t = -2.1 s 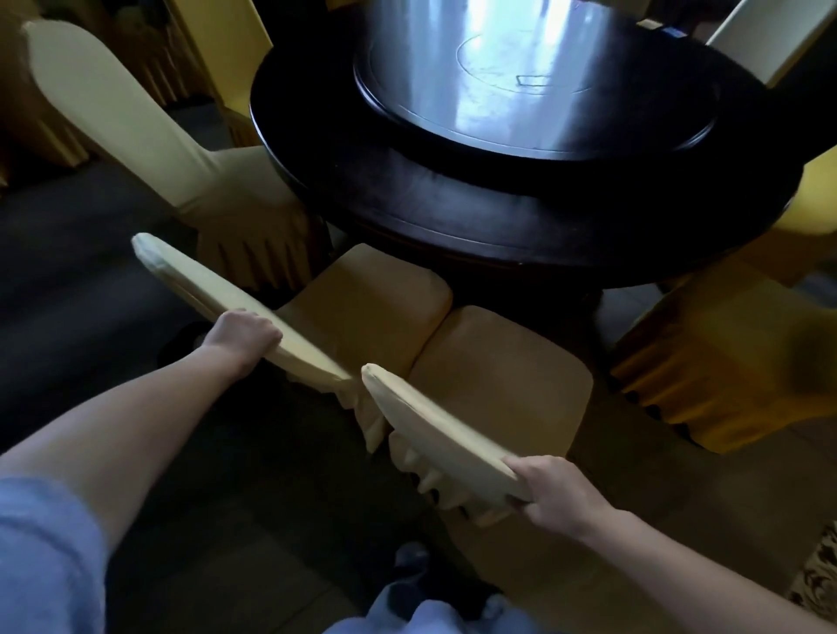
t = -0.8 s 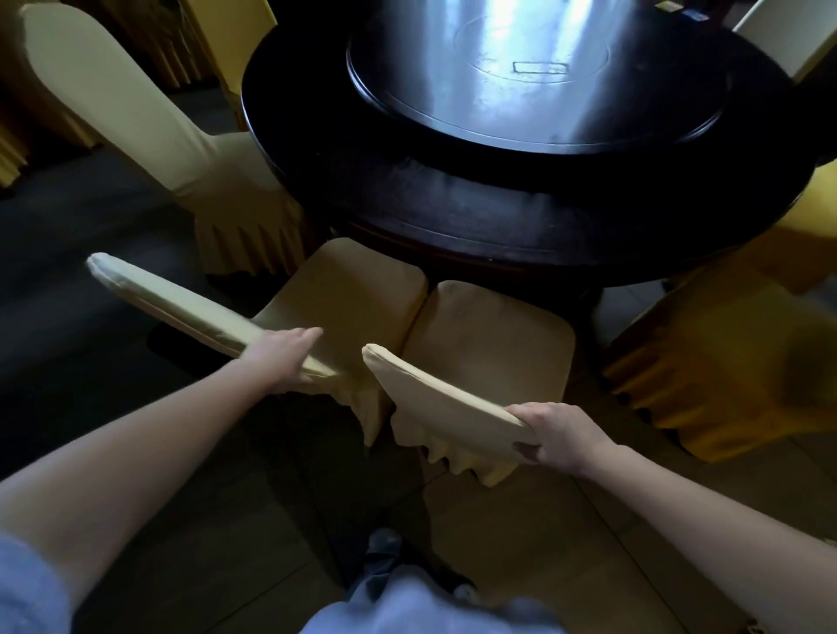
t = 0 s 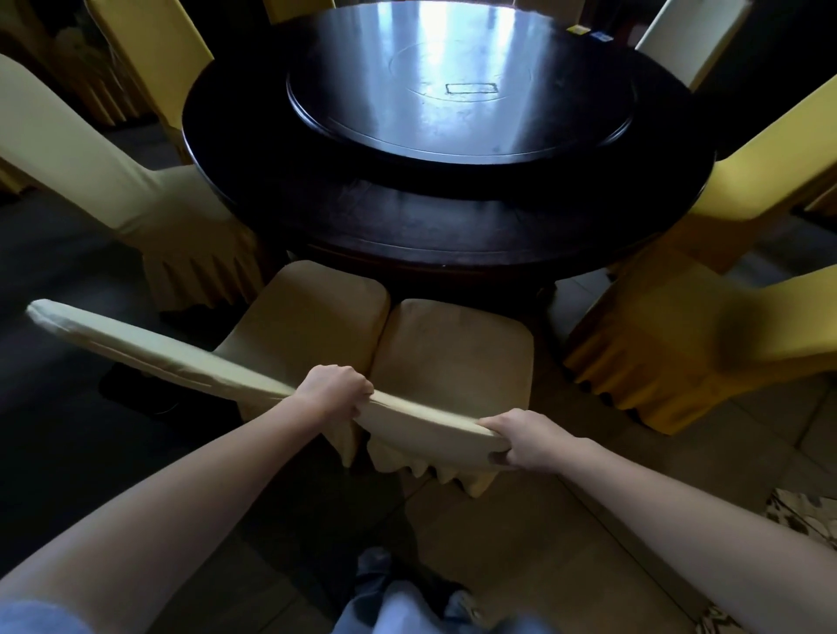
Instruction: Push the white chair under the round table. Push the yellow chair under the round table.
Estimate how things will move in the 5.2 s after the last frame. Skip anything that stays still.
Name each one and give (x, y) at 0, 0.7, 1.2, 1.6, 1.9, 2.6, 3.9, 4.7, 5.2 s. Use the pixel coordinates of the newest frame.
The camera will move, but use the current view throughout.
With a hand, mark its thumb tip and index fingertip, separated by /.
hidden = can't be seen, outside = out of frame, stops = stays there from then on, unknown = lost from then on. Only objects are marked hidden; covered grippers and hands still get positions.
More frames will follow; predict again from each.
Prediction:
cream covered chair with square back: (445, 392) (480, 396) stops
yellow covered chair: (706, 333) (706, 333) (706, 333) (706, 333) (706, 333) (706, 333) (676, 338) (636, 317) (623, 313)
left hand: (354, 399)/(360, 397) (573, 393)/(550, 321) (831, 371)/(830, 306) outside outside outside outside outside outside/(834, 243)
right hand: (490, 454)/(472, 429) (578, 405)/(578, 350) (795, 370)/(820, 327) outside outside outside outside outside outside

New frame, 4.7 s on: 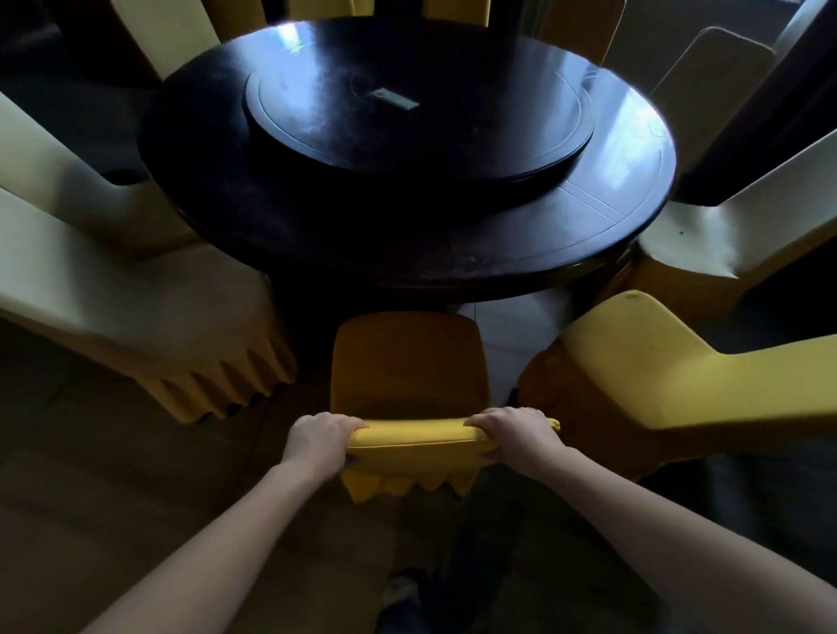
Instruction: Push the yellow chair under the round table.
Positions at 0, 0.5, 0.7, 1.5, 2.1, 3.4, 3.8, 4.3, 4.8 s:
yellow covered chair: (411, 408) (408, 395) (406, 395) (391, 400) stops
yellow covered chair: (667, 379) (667, 379) (667, 379) (667, 379) (667, 379) (667, 379) (684, 378) (660, 373) (603, 357)
left hand: (357, 439)/(371, 409) (356, 405)/(369, 380) (352, 411)/(366, 390) (533, 399)/(510, 334) outside/(832, 346) outside outside outside (752, 367)/(737, 350)
right hand: (479, 448)/(458, 417) (468, 412)/(451, 381) (467, 411)/(454, 388) (526, 403)/(519, 357) (828, 401)/(833, 349) outside outside outside (821, 327)/(795, 312)

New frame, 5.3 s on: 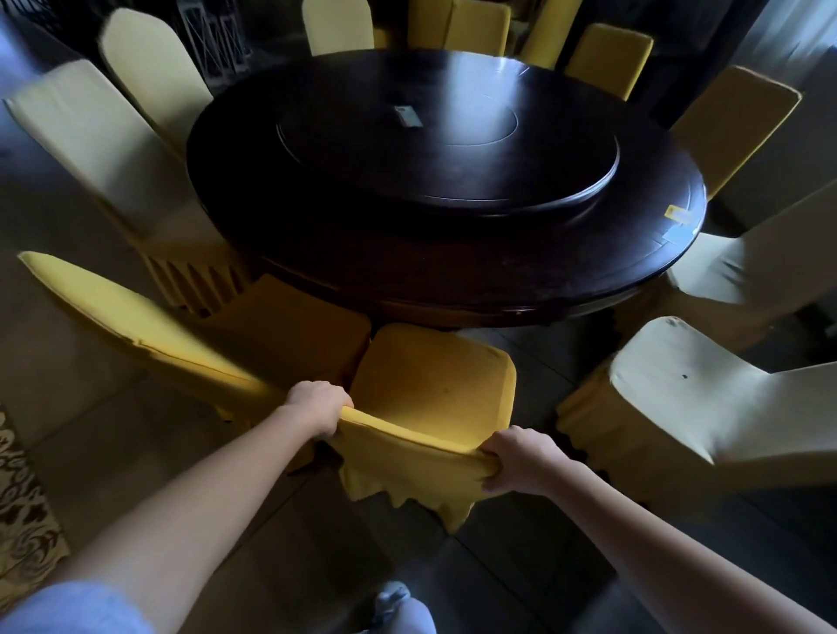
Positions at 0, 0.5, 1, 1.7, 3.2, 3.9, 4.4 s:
yellow covered chair: (229, 353) (229, 353) (229, 353) (236, 351) (239, 360) (256, 359) (256, 359)
left hand: (333, 424)/(349, 409) (325, 439)/(339, 430) (188, 372)/(196, 392) (134, 326)/(87, 359) (192, 351)/(190, 386) (358, 343)/(341, 305) (599, 389)/(600, 330)
right hand: (482, 485)/(486, 463) (492, 499)/(483, 467) (348, 441)/(349, 422) (314, 422)/(288, 388) (288, 414)/(263, 388) (353, 398)/(350, 357) (599, 406)/(603, 355)

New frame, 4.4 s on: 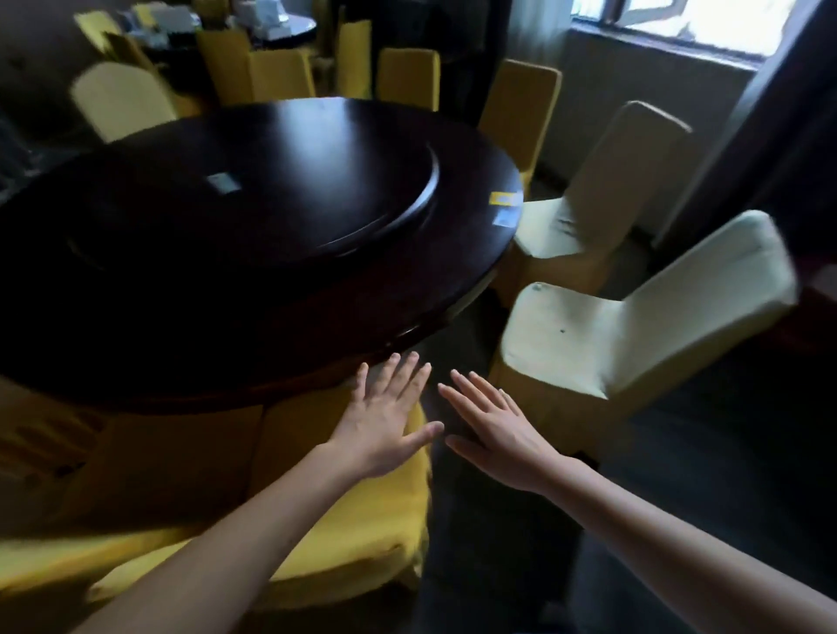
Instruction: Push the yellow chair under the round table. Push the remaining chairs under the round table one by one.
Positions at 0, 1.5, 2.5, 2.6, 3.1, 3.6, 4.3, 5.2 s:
cream covered chair with spot on seat: (615, 346) (615, 346) (611, 333) (610, 334) (582, 321) (548, 310) (548, 311) (529, 309)
left hand: (443, 419)/(428, 357) (822, 214)/(786, 190) (767, 282)/(737, 282) (765, 281)/(740, 282) (714, 270)/(689, 272) (663, 259)/(642, 266) (659, 269)/(635, 272) (623, 267)/(604, 272)
right hand: (443, 439)/(441, 379) (805, 238)/(795, 203) (751, 245)/(727, 240) (747, 245)/(727, 242) (706, 241)/(687, 239) (667, 230)/(645, 231) (667, 225)/(644, 228) (641, 229)/(622, 231)

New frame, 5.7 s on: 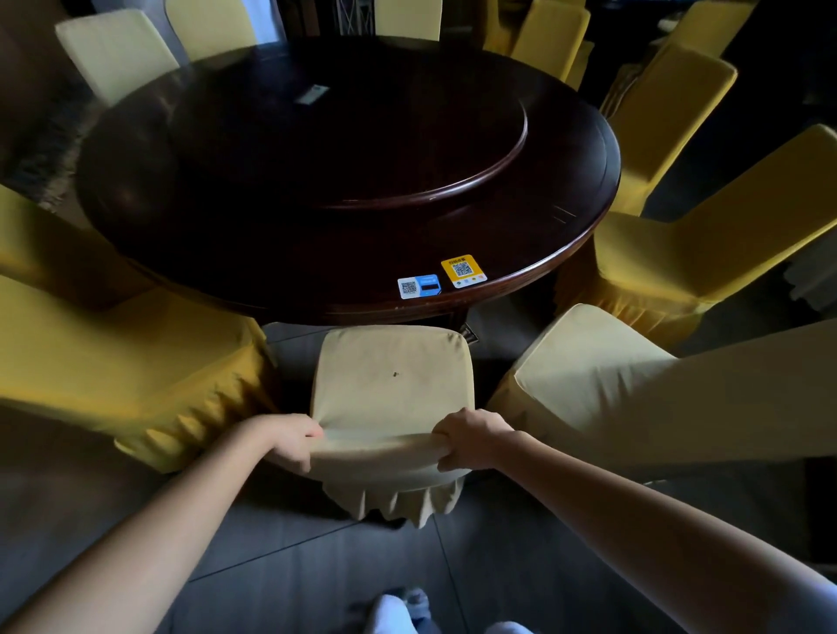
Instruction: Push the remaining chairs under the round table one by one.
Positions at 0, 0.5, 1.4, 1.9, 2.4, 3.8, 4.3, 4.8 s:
cream covered chair with spot on seat: (392, 418) (377, 376) (377, 376) (377, 376) (377, 376) (377, 376) (377, 376) (399, 426)
cream covered chair with wrinkled seat: (634, 392) (634, 392) (634, 392) (634, 392) (646, 392) (582, 382) stops
left hand: (306, 465)/(318, 442) (546, 430)/(529, 349) outside outside outside/(828, 364) (731, 399)/(695, 380) (679, 390)/(628, 378) (471, 447)/(462, 417)
right hand: (437, 464)/(437, 437) (558, 428)/(559, 369) outside outside outside (783, 370)/(747, 353) (773, 379)/(726, 357) (698, 415)/(662, 392)

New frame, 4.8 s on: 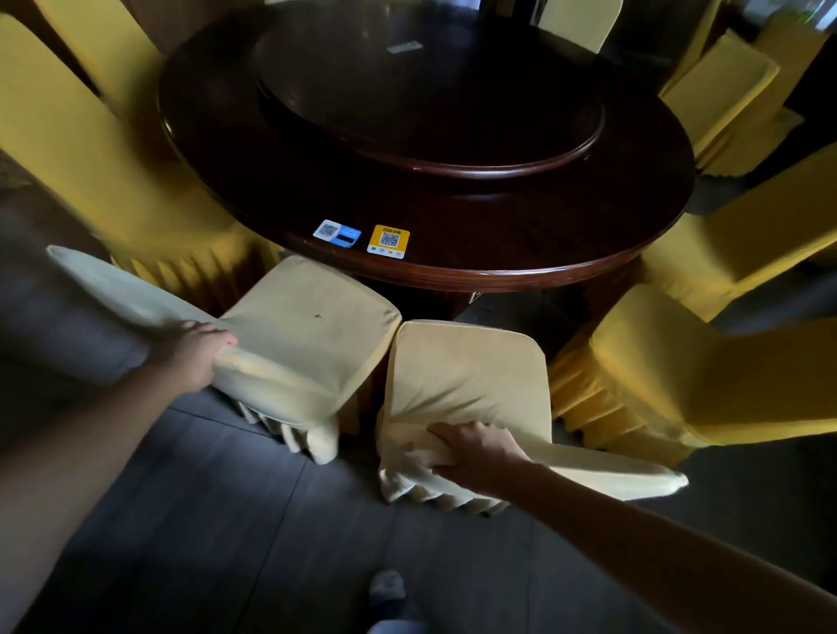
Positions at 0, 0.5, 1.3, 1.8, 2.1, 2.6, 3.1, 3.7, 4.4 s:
cream covered chair with spot on seat: (275, 353) (283, 362) (284, 390) (296, 372) stops
left hand: (210, 359)/(234, 336) (267, 392)/(265, 362) (318, 425)/(315, 396) (497, 385)/(491, 336) (688, 388)/(682, 321) outside outside outside outside
right hand: (429, 466)/(429, 429) (425, 455)/(426, 430) (425, 459)/(420, 431) (489, 422)/(484, 386) (650, 405)/(653, 361) outside outside outside outside

